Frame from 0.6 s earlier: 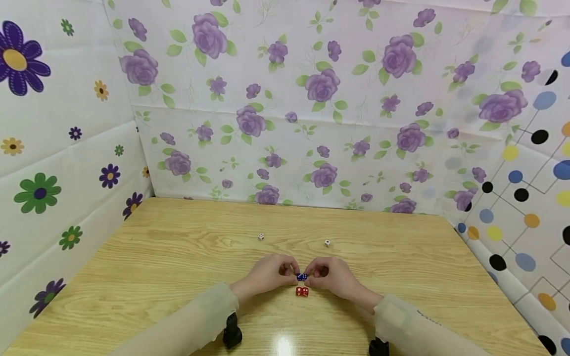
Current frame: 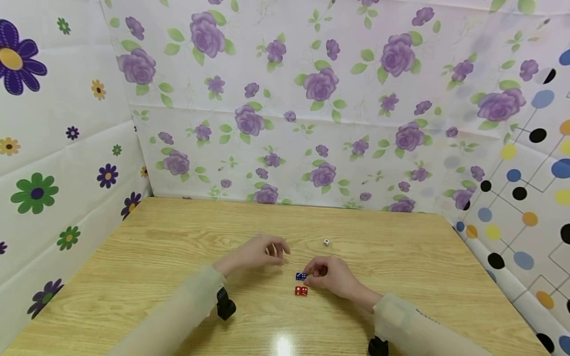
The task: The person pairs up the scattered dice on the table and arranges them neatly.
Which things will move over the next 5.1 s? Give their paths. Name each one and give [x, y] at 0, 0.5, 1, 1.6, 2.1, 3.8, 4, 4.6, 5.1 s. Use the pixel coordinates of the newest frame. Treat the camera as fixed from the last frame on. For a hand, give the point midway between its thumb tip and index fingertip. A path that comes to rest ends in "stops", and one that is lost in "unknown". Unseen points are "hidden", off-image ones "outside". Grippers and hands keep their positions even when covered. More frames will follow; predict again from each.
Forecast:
small white die: [260, 236] [260, 236] [260, 236] [260, 237] [260, 238] [281, 252] [284, 255] [293, 261] [297, 263]
left hand: [283, 254] [264, 231] [259, 234] [257, 235] [257, 236] [279, 252] [281, 253] [289, 259] [293, 261]

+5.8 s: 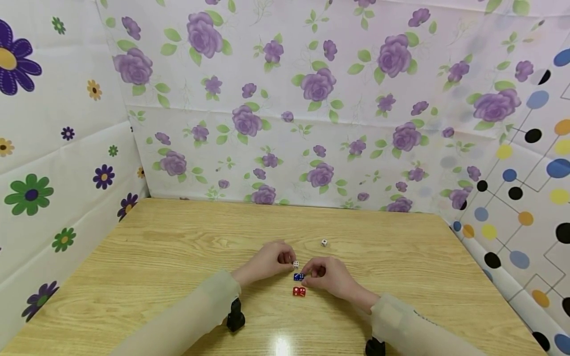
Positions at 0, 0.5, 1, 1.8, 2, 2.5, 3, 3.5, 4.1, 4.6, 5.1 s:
small white die: [324, 242] [324, 242] [324, 242] [324, 242] [324, 242] [324, 242] [324, 242] [319, 248] [308, 258] [304, 263] [302, 263]
right hand: [298, 276] [298, 276] [298, 276] [307, 257] [314, 243] [319, 239] [319, 241] [315, 247] [305, 258] [301, 262] [299, 264]

